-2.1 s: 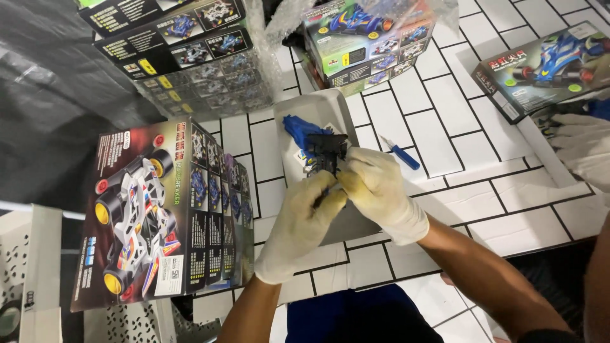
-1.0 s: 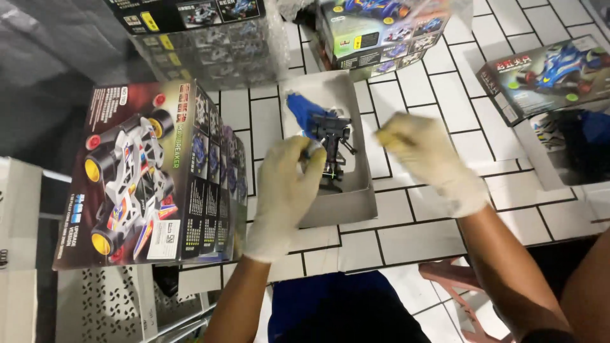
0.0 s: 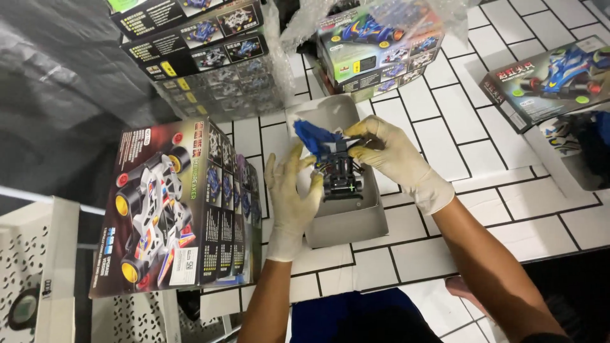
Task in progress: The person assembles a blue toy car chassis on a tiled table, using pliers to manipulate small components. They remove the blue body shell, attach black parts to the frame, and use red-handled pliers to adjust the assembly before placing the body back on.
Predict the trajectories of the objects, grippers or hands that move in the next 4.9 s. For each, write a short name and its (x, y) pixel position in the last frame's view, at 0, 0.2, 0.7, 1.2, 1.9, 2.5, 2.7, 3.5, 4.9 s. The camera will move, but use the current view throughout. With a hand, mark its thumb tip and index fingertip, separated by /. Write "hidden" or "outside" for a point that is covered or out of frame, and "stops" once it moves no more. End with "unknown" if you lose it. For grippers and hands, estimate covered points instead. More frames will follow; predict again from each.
black toy car chassis: (338, 171) (342, 167) (313, 156) (311, 157) (315, 154) (314, 155) (315, 155) (308, 153) (324, 155)
left hand: (318, 174)/(306, 148) (339, 185)/(330, 162) (329, 177)/(324, 167) (326, 170)/(321, 163) (324, 175)/(323, 165) (322, 172)/(320, 164) (323, 174)/(321, 165) (310, 168)/(313, 168) (323, 173)/(316, 165)
right hand: (351, 150)/(350, 133) (351, 151)/(356, 137) (339, 159)/(350, 150) (330, 189)/(328, 169) (331, 180)/(343, 177) (327, 186)/(334, 175) (330, 180)/(338, 176) (338, 171)/(333, 172) (338, 178)/(335, 178)

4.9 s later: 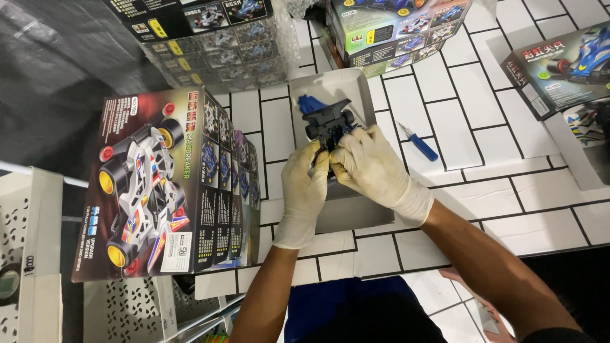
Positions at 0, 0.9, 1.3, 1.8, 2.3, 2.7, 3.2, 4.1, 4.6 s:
left hand: (327, 154)/(320, 146) (328, 154)/(321, 146) (321, 155)/(316, 148) (317, 154)/(313, 146) (321, 153)/(316, 146) (314, 151)/(308, 143) (305, 149)/(306, 146) (322, 156)/(318, 146) (319, 157)/(318, 159)
right hand: (343, 161)/(341, 161) (343, 153)/(341, 152) (333, 157)/(341, 153) (332, 158)/(342, 158) (331, 163)/(340, 158) (328, 161)/(335, 161) (347, 140)/(348, 138) (342, 145)/(349, 140) (349, 143)/(352, 141)

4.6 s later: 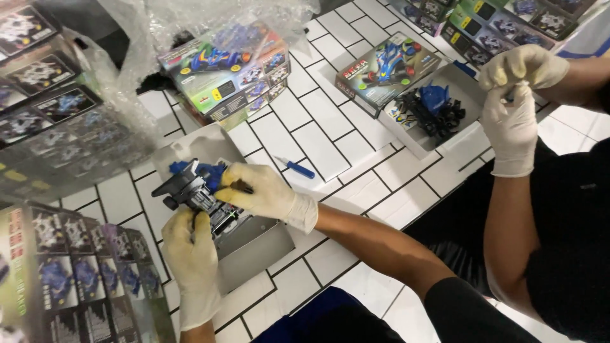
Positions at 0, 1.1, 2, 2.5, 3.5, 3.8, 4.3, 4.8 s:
black toy car chassis: (202, 198) (178, 221) (171, 219) (176, 220) (203, 225) (200, 229) (177, 226) (205, 219)
small blue screwdriver: (296, 168) (296, 168) (296, 168) (296, 168) (296, 168) (300, 163) (313, 150) (316, 158)
left hand: (202, 216)/(205, 218) (216, 207)/(208, 208) (215, 207)/(205, 207) (217, 206)/(207, 204) (219, 209)/(209, 208) (216, 214)/(209, 215) (203, 224)/(184, 218) (223, 213)/(189, 206)
right hand: (220, 195)/(224, 191) (219, 195)/(234, 196) (215, 195)/(233, 196) (217, 193)/(235, 195) (320, 215)/(324, 216) (302, 198)/(304, 175) (308, 187)/(309, 167) (329, 192)/(332, 175)

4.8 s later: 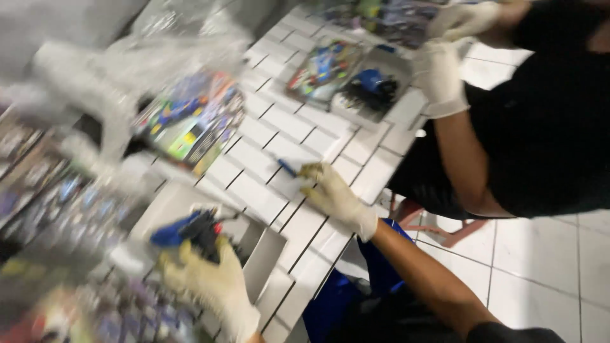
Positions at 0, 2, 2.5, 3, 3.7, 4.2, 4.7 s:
black toy car chassis: (205, 238) hidden hidden hidden (243, 250) (243, 250) (226, 243)
orange-handled pliers: hidden hidden hidden hidden (546, 186) (369, 147) (358, 147)

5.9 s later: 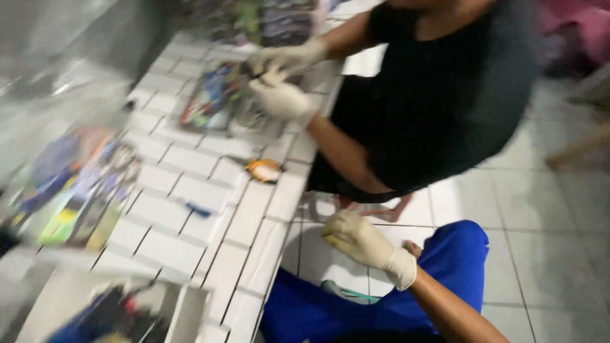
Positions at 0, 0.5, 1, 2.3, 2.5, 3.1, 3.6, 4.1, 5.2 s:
red-handled pliers: outside outside outside outside outside outside hidden outside (168, 254)
left hand: (138, 284)/(133, 290) (514, 53)/(517, 32) outside outside outside outside unknown
right hand: (328, 236)/(327, 236) outside outside outside outside outside unknown

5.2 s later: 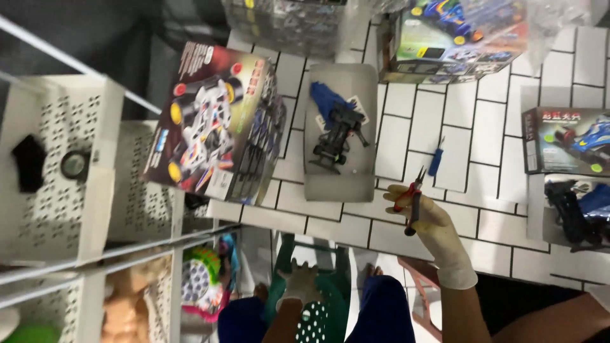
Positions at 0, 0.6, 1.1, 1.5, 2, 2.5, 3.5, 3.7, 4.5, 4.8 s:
black toy car chassis: (335, 139) (335, 139) (335, 139) (335, 139) (344, 130) (337, 124) (349, 143) (349, 144) (344, 138) (358, 139)
red-handled pliers: (412, 197) (423, 191) (423, 192) (424, 186) (420, 186) (417, 174) (416, 180) (424, 185) stops
green plastic stool: (313, 305) (328, 262) hidden hidden hidden hidden hidden hidden hidden hidden
left hand: (325, 301)/(319, 266) (336, 276)/(329, 261) (332, 258)/(324, 250) (367, 290)/(371, 281) (345, 137)/(330, 130) (335, 132)/(328, 132) (350, 148)/(341, 128) (349, 147)/(341, 126) (342, 148)/(338, 129) (360, 144)/(357, 127)
right hand: (406, 219)/(396, 204) (414, 204)/(411, 192) (414, 212)/(406, 197) (413, 204)/(404, 198) (403, 197)/(404, 196) (403, 191)/(419, 188) (410, 183)/(416, 181) (374, 152)/(377, 145) (352, 134)/(356, 125) (367, 132)/(372, 125)

